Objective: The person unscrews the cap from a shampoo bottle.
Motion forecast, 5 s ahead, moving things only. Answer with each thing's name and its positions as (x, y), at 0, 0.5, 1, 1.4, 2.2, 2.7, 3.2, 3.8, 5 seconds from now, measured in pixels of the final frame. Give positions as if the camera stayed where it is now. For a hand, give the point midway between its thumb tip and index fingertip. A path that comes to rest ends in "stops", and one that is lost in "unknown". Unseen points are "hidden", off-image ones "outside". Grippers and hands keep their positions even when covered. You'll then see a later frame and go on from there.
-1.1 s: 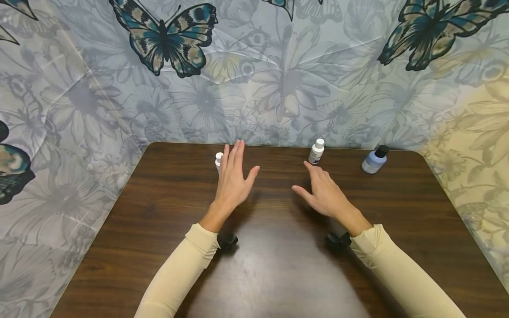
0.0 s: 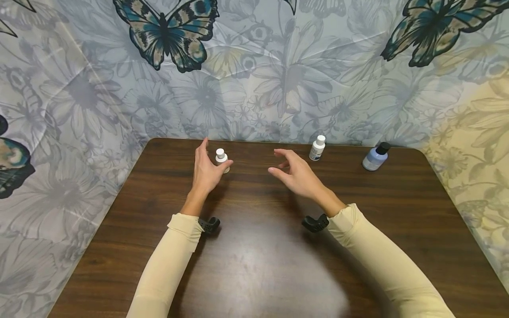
small white shampoo bottle: (222, 161) (222, 161) (222, 161) (222, 160) (220, 161) (219, 159) (226, 156) (241, 157) (270, 162)
white screw cap: (220, 152) (220, 152) (220, 152) (220, 152) (220, 151) (220, 150) (231, 147) (246, 148) (277, 153)
left hand: (225, 149) (226, 152) (228, 153) (230, 154) (231, 161) (231, 160) (239, 156) (255, 158) (284, 165)
right hand: (279, 159) (266, 157) (248, 154) (237, 151) (222, 150) (223, 150) (234, 146) (250, 148) (280, 153)

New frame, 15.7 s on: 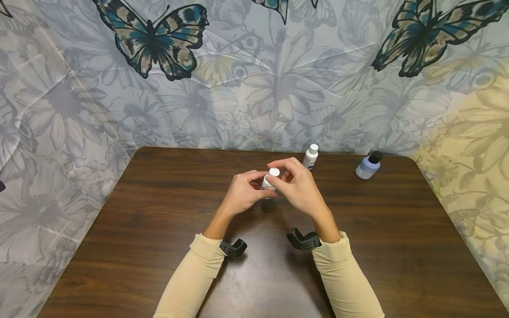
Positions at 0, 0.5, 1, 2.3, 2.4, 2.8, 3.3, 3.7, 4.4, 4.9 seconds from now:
small white shampoo bottle: (269, 183) (268, 182) (268, 183) (267, 181) (265, 180) (256, 174) (242, 165) (225, 155) stops
white screw cap: (274, 172) (274, 171) (275, 173) (279, 169) (280, 170) (274, 171) (271, 161) (259, 157) (247, 158) (242, 160)
left hand: (282, 186) (282, 186) (282, 186) (280, 185) (278, 184) (268, 175) (253, 166) (236, 154) (233, 150) (232, 152)
right hand: (275, 173) (278, 172) (276, 173) (278, 167) (278, 168) (278, 172) (274, 159) (263, 156) (252, 158) (247, 159)

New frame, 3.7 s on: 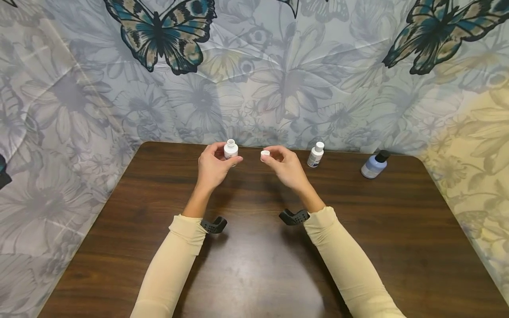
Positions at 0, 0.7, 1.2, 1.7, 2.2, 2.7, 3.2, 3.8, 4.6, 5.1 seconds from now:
white screw cap: (265, 155) (252, 155) (246, 157) stops
left hand: (242, 151) (238, 147) (237, 149) (235, 152) (235, 155) (227, 160) (242, 165) (283, 156) (309, 155) (320, 154)
right hand: (269, 154) (257, 155) (252, 157) (251, 158) (252, 159) (259, 165) (278, 174) (312, 165) (337, 141) (331, 141)

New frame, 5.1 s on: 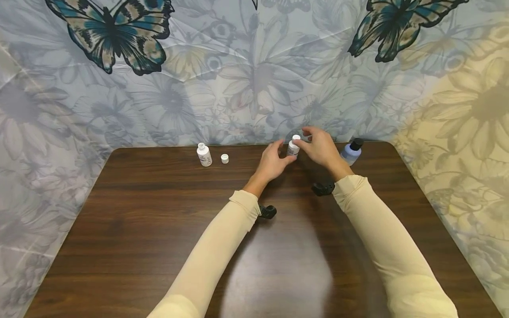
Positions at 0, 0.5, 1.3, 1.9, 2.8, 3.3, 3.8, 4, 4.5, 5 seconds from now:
white capped shampoo bottle: (293, 148) (294, 147) (294, 146) (285, 149) (276, 152) (276, 159) (275, 162) stops
left hand: (296, 147) (305, 148) (303, 146) (297, 149) (288, 154) (290, 162) (291, 164) (287, 165) stops
right hand: (305, 134) (302, 137) (302, 139) (292, 143) (283, 144) (283, 150) (282, 153) (279, 154) (280, 156) (284, 154)

